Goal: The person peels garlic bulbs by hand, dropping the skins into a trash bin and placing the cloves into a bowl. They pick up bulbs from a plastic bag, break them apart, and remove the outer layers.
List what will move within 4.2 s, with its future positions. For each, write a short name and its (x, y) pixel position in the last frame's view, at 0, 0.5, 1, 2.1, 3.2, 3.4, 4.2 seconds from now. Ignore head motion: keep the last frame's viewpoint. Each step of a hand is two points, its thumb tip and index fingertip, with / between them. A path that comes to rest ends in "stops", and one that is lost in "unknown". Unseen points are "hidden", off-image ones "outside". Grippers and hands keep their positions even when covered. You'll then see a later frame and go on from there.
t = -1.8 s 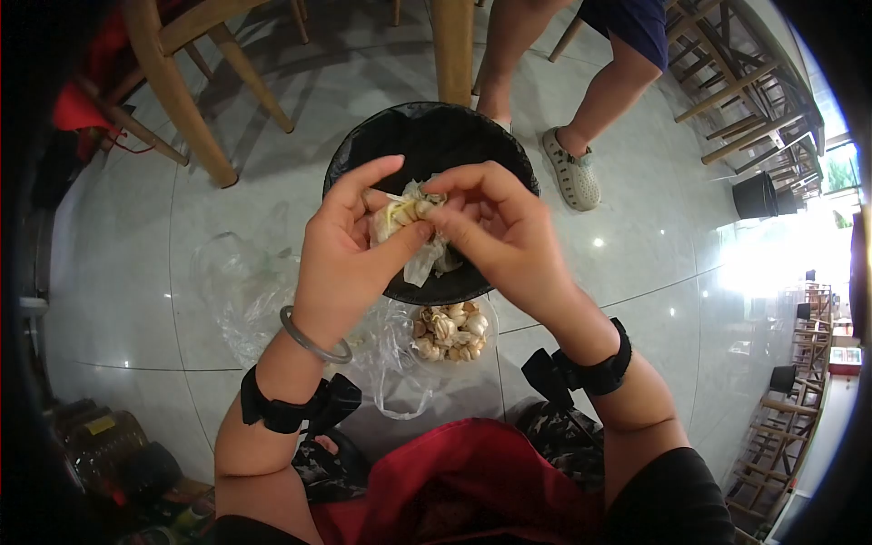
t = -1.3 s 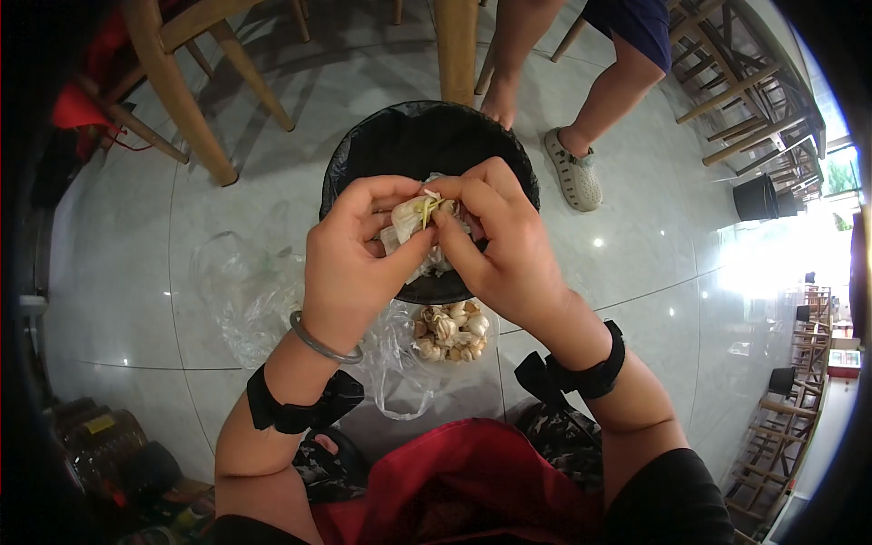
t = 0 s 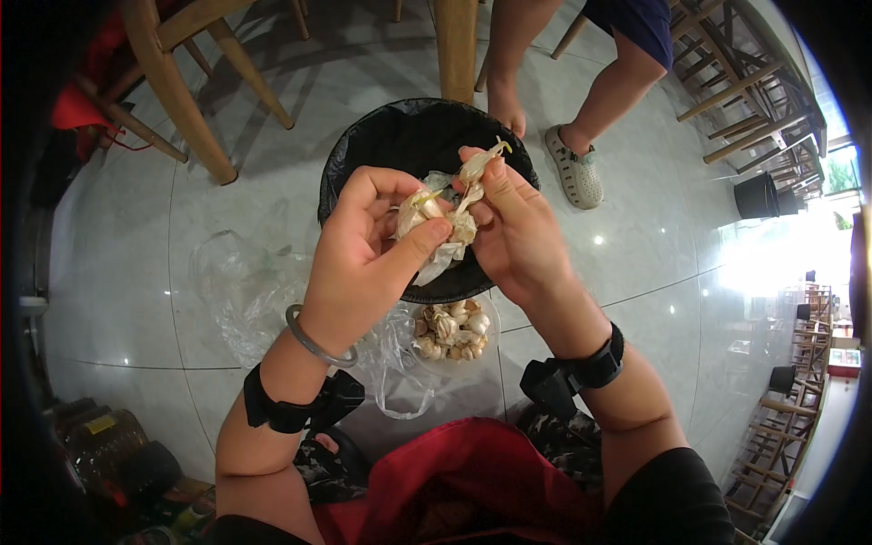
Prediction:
sprouted garlic bulb: (422, 218) (396, 230) (392, 254) (418, 210) (391, 194) (408, 194) (433, 202)
left hand: (440, 224)/(421, 192) (446, 233)/(427, 209) (452, 249)/(420, 261) (440, 210)/(428, 186) (374, 183)/(403, 161) (388, 188)/(411, 166) (402, 196)/(409, 179)
right hand: (494, 158)/(457, 154) (462, 184)/(440, 170) (482, 163)/(436, 169) (441, 189)/(431, 235) (473, 192)/(475, 185) (478, 172)/(461, 166) (441, 205)/(436, 188)

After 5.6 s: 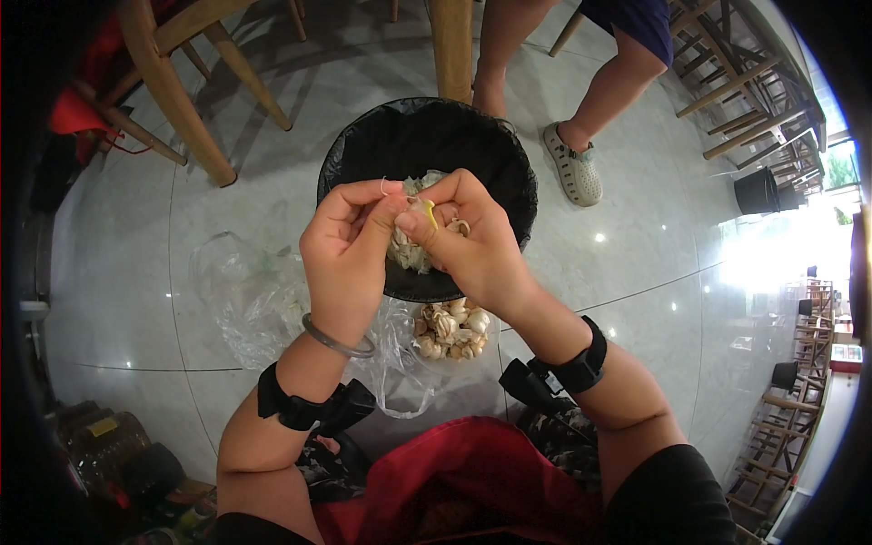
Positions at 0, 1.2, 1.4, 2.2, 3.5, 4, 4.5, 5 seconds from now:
whole white garlic bulb: hidden hidden hidden hidden hidden (284, 281) outside (411, 153)
left hand: (395, 202)/(393, 187) (413, 208)/(429, 217) (409, 205)/(414, 211) (349, 179)/(388, 191) (347, 369)/(342, 344) (284, 263)/(296, 272) outside (432, 128)/(423, 142)
right hand: (400, 217)/(422, 210) (444, 197)/(446, 220) (453, 186)/(441, 178) (410, 222)/(391, 221) (436, 340)/(431, 327) (382, 382)/(372, 374) (326, 72)/outside (449, 175)/(450, 137)

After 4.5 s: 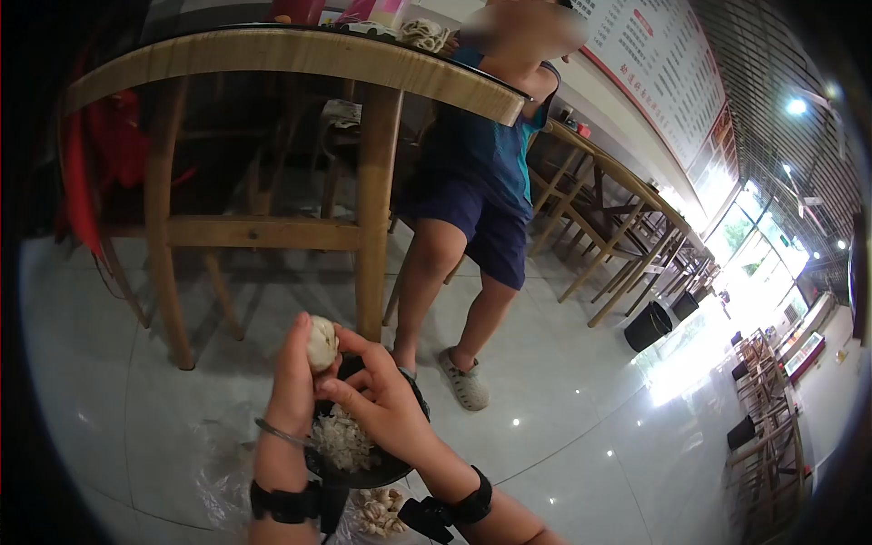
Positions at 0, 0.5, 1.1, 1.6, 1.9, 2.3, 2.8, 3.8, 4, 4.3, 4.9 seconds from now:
whole white garlic bulb: (320, 343) (352, 407) (348, 422) (349, 420) (350, 426) (354, 424) (349, 417) (351, 437) (366, 413) (355, 405) (353, 417)
left hand: (299, 312)/(335, 335) (363, 397)/(357, 399) (338, 403)/(352, 409) (359, 425)/(338, 408) (355, 432)/(345, 413) (351, 433)/(353, 407) (347, 416)/(355, 395) (335, 404)/(352, 402) (338, 402)/(352, 395) (358, 413)/(356, 391) (340, 399)/(351, 394)
right hand: (330, 390)/(341, 333) (372, 419)/(371, 399) (360, 429)/(361, 415) (365, 428)/(364, 417) (370, 432)/(365, 423) (372, 421)/(375, 415) (395, 403)/(394, 397) (354, 444)/(350, 403) (363, 422)/(362, 386) (367, 410)/(364, 396) (345, 430)/(356, 401)

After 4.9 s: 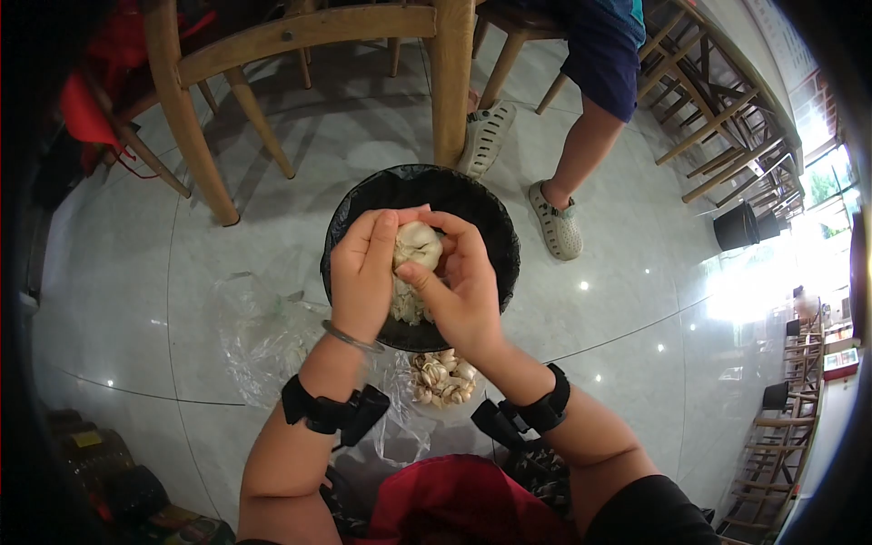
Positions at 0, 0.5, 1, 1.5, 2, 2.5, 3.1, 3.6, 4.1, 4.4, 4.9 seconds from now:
whole white garlic bulb: (417, 247) (438, 237) (446, 231) (428, 226) (414, 243) (431, 249) (418, 251) (429, 252) (423, 256) (419, 259) (421, 262)
left hand: (400, 217)/(418, 211) (413, 231)/(411, 226) (375, 225)/(378, 222) (431, 239)/(428, 213) (434, 252)/(415, 225) (446, 250)/(438, 225) (435, 251)/(420, 221) (443, 255)/(422, 229) (450, 279)/(427, 240) (451, 286)/(420, 246) (447, 273)/(432, 252)
right hand: (403, 267)/(425, 222) (424, 257)/(443, 216) (447, 238)/(456, 188) (446, 238)/(462, 213) (451, 256)/(450, 241) (463, 247)/(467, 232) (454, 262)/(451, 241) (471, 236)/(472, 231) (450, 253)/(444, 233) (451, 257)/(445, 240) (465, 247)/(463, 235)

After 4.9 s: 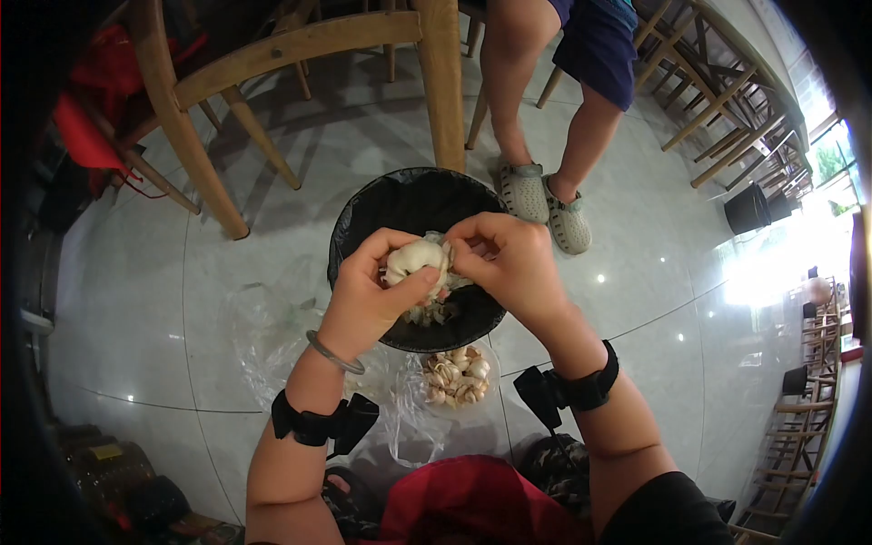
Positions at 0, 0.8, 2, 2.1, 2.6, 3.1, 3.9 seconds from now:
whole white garlic bulb: (416, 264) (410, 255) (410, 260) (408, 264) (420, 265) (407, 243) (402, 251)
left hand: (441, 274)/(427, 254) (433, 265)/(407, 237) (426, 262)/(412, 248) (426, 263)/(412, 244) (432, 264)/(433, 244) (402, 233)/(396, 221) (416, 248)/(401, 225)
right hand: (460, 246)/(458, 235) (442, 253)/(438, 234) (441, 263)/(446, 259) (441, 265)/(442, 255) (475, 231)/(475, 221) (435, 248)/(433, 229) (430, 259)/(435, 246)

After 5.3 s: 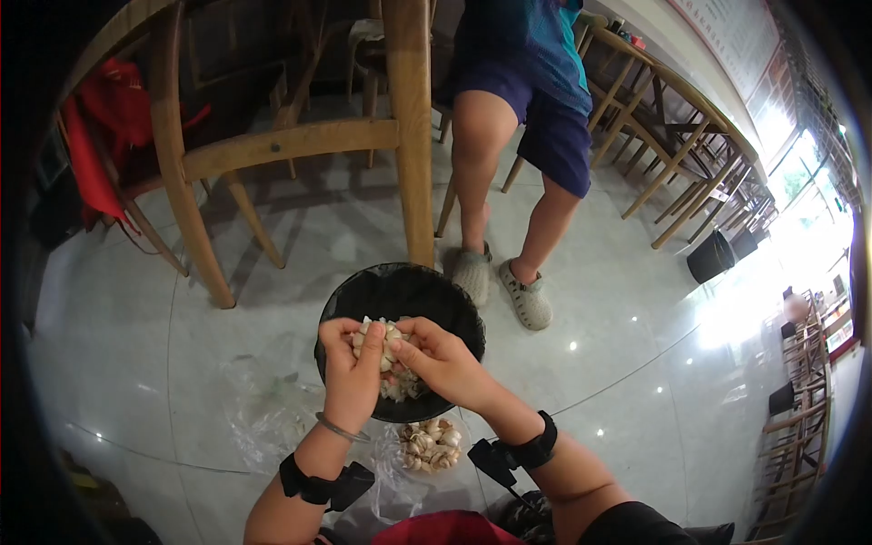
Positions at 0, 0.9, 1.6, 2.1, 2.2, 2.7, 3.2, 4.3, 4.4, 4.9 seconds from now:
whole white garlic bulb: (377, 343) (380, 344) (387, 352) (380, 352) (380, 354) (395, 353) (377, 332) (376, 335) (375, 333) (393, 351)
left hand: (361, 321)/(370, 325) (355, 314)/(380, 316) (367, 322)/(373, 333) (372, 334)/(378, 333) (373, 335)/(379, 336) (366, 323)/(385, 325) (384, 333)/(385, 313) (394, 343)/(387, 315) (393, 340)/(388, 312) (404, 360)/(391, 334)
right hand: (393, 343)/(390, 335) (430, 317)/(405, 318) (382, 353)/(399, 347) (391, 347)/(397, 353) (392, 350)/(398, 355) (431, 317)/(410, 342) (440, 315)/(423, 301) (466, 288)/(448, 299) (462, 292)/(443, 304) (401, 348)/(394, 327)

